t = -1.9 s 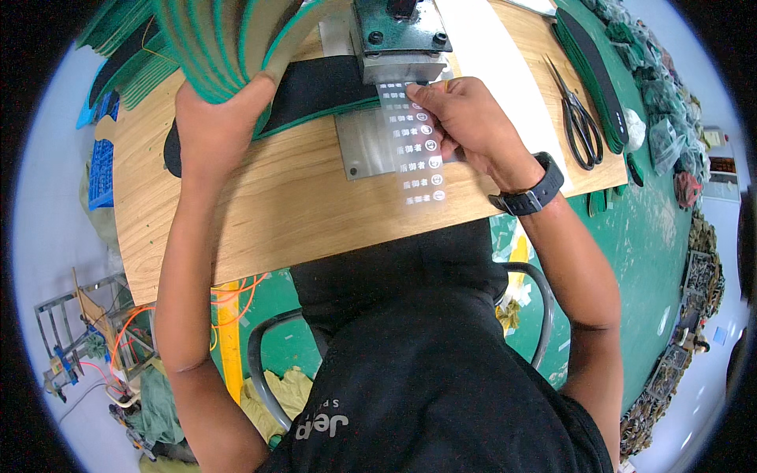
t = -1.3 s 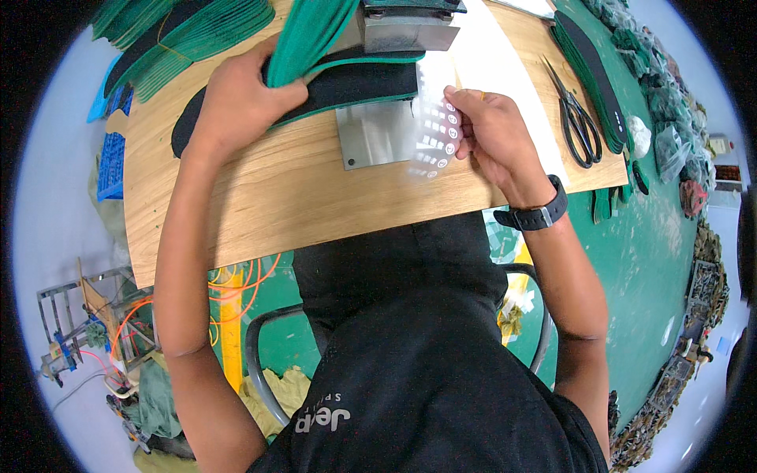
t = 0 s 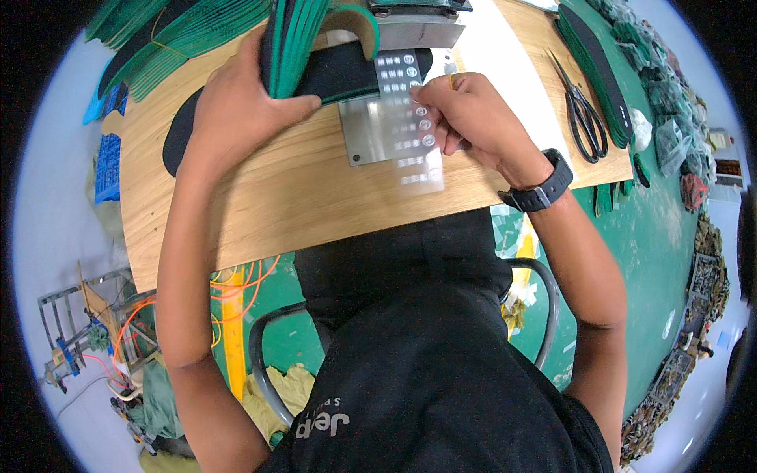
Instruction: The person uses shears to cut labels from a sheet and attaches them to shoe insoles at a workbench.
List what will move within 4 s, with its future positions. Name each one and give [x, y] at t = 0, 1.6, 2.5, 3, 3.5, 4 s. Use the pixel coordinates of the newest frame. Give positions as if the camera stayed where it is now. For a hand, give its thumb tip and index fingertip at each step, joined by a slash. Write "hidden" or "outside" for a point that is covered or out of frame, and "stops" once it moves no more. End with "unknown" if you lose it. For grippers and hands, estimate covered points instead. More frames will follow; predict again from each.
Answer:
black and green insole stack: [290, 73] [238, 79] [244, 76] [242, 79] [252, 70] [259, 72]
left hand: [305, 96]/[266, 29] [232, 66]/[224, 58] [240, 70]/[231, 66] [240, 71]/[231, 66] [250, 71]/[238, 58] [257, 75]/[239, 60]

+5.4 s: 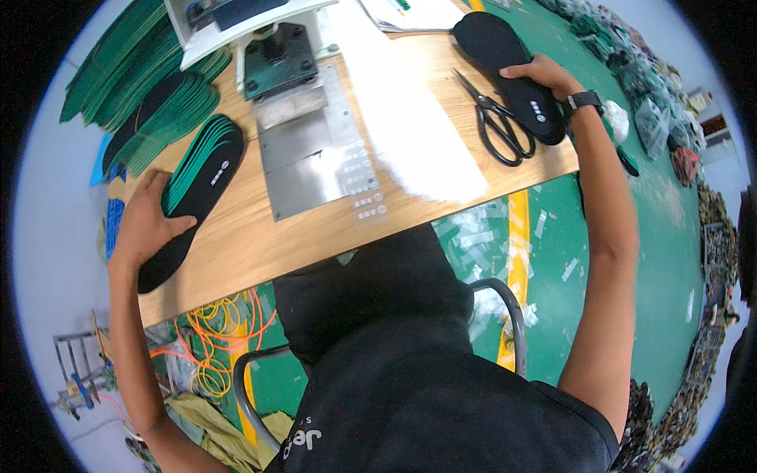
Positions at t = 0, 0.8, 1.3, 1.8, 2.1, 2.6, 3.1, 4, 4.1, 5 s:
black and green insole stack: [195, 189] [216, 268] [142, 232] [153, 227] [161, 229] [152, 239] [149, 248] [152, 255] [148, 253] [143, 236]
black and green insole stack: [509, 73] [128, 300] [158, 298] [168, 276] [175, 272] [176, 275] [177, 280] [165, 293] [161, 291] [168, 260]
yellow rubber band: hidden hidden hidden hidden hidden hidden hidden [179, 207] [171, 198] [174, 182]
left hand: [180, 224]/[164, 174] [161, 256]/[145, 239] [114, 285]/[92, 264] [162, 282]/[130, 266] [189, 280]/[140, 266] [203, 284]/[127, 262] [196, 275]/[151, 266] [192, 295]/[124, 266] [186, 298]/[121, 267] [158, 295]/[106, 272]
right hand: [502, 72]/[517, 69] [184, 239]/[167, 191] [200, 266]/[145, 190] [211, 218]/[163, 167] [212, 224]/[158, 183] [206, 230]/[145, 190] [193, 263]/[133, 219] [221, 262]/[146, 209] [213, 252]/[145, 201] [197, 240]/[147, 195]

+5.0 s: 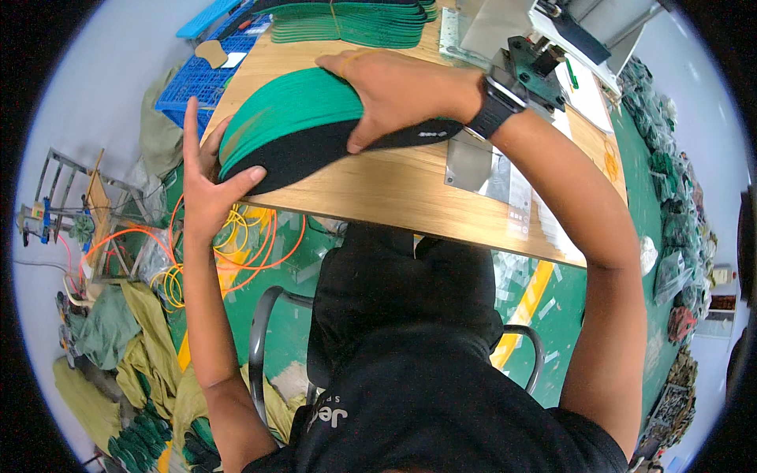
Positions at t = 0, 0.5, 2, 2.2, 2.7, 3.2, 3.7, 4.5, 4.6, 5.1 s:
black and green insole stack: [296, 97] [311, 103] [344, 361] [424, 341] [554, 263] [545, 298] [588, 297] [622, 337] [660, 324] hidden
black and green insole stack: [313, 142] [318, 146] [378, 433] [428, 409] [524, 317] [528, 314] [575, 310] [605, 369] [645, 352] hidden
yellow rubber band: [388, 79] [390, 74] [439, 315] [447, 242] [535, 296] [587, 331] [544, 353] [585, 350] [632, 341] hidden
tan and green insole stack: [343, 34] [343, 34] [343, 34] [343, 34] [343, 34] [343, 34] [343, 34] [343, 34] [343, 34] [327, 37]
left hand: [265, 169]/[201, 100] [265, 189]/[209, 95] [398, 302]/[417, 278] [417, 206]/[430, 190] [530, 248]/[509, 259] [554, 353]/[554, 346] [517, 357]/[536, 248] [545, 328]/[551, 307] [509, 246]/[506, 235] outside
right hand: [357, 147]/[327, 64] [373, 152]/[346, 60] [436, 427]/[382, 326] [458, 397]/[469, 307] [532, 338]/[590, 280] [544, 310]/[571, 270] [606, 356]/[650, 307] [582, 384]/[593, 360] [637, 363]/[645, 338] [657, 237]/[687, 222]

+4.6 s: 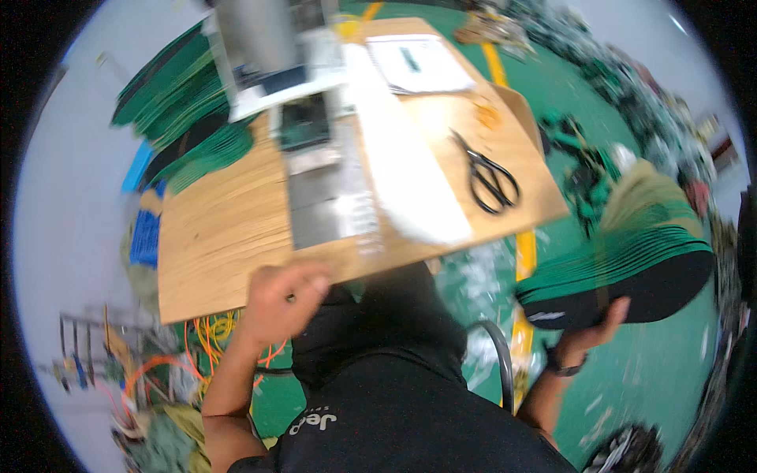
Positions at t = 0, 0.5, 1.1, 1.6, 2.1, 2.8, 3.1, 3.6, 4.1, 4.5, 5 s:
black and green insole stack: [199, 150] [196, 151] [194, 202] [211, 221] [228, 230] [226, 224] [225, 223] [222, 205] [281, 244] [277, 259] [273, 274]
tan and green insole stack: [209, 166] [203, 172] [202, 209] [182, 237] [201, 243] [199, 244] [198, 244] [196, 212] [191, 187] stops
left hand: [321, 286]/[320, 277] [159, 164]/[147, 168] [145, 213]/[149, 205] [171, 223]/[169, 201] [210, 239]/[189, 211] [207, 243]/[196, 214] [205, 247]/[193, 217] [194, 201]/[193, 181] [227, 247]/[226, 191] [242, 299]/[233, 256] [237, 299]/[227, 256]
right hand: [618, 302]/[618, 267] [513, 169]/[538, 121] [267, 244]/[272, 198] [206, 234]/[222, 196] [213, 270]/[231, 216] [224, 249]/[227, 211] [219, 256]/[228, 210] [234, 242]/[239, 211] [306, 267]/[297, 228] [281, 258]/[277, 237] [315, 260]/[298, 230]

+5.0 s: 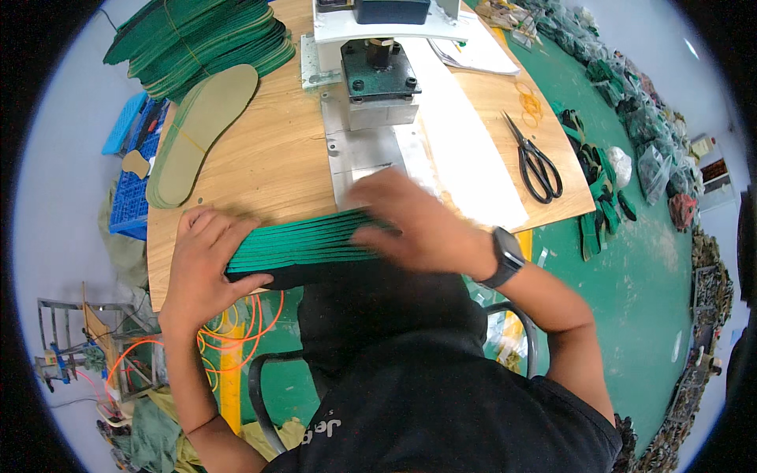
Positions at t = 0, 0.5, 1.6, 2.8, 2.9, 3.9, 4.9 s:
clear label strip: [416, 156] [502, 163] [511, 141] stops
black and green insole stack: [313, 246] [326, 234] [327, 224] [327, 222] [328, 221] [338, 220] [322, 162]
left hand: [263, 278]/[254, 222] [267, 281]/[252, 229] [284, 261]/[259, 201] [253, 239]/[230, 197] [246, 232]/[225, 194] [273, 271]/[226, 181] [259, 199]/[229, 130]
right hand: [372, 232]/[357, 193] [499, 117]/[502, 105] [404, 228]/[396, 169] [413, 212]/[412, 167] [415, 206]/[416, 165] [424, 237]/[431, 176] [396, 166]/[406, 128]

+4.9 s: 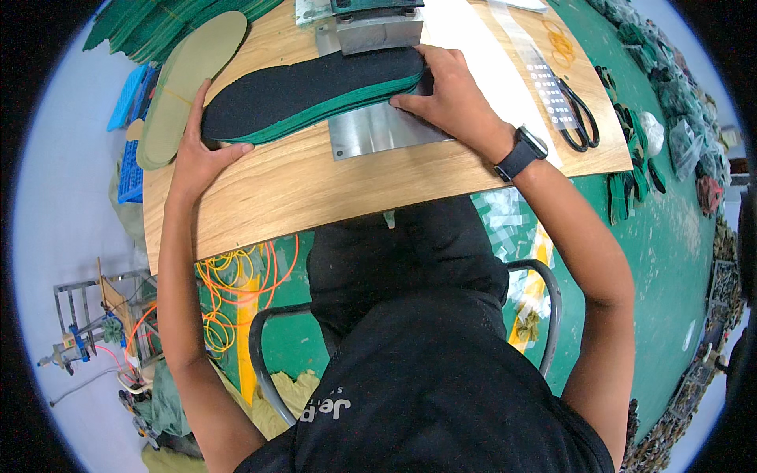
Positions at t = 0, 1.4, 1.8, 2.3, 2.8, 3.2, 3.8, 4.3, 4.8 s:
clear label strip: [544, 85] [548, 84] [476, 172] [438, 172] [444, 179] [447, 178] [449, 194] [444, 198] [438, 204]
black shears: [574, 111] [574, 111] [574, 111] [561, 99] [553, 218] [524, 245] [510, 227] [501, 231] [596, 119]
left hand: [248, 145]/[211, 78] [382, 149]/[393, 149] [476, 142]/[480, 147] [447, 147]/[454, 152] [453, 153]/[459, 155] [451, 153]/[453, 161] [462, 169]/[458, 173] [463, 182]/[454, 183] [466, 190]/[461, 183]
right hand: [401, 97]/[411, 54] [562, 98]/[570, 105] [501, 194]/[505, 188] [573, 117]/[578, 90] [545, 279]/[540, 197] [534, 310]/[505, 223] [530, 291]/[485, 209] [504, 290]/[479, 224] [582, 126]/[592, 116]

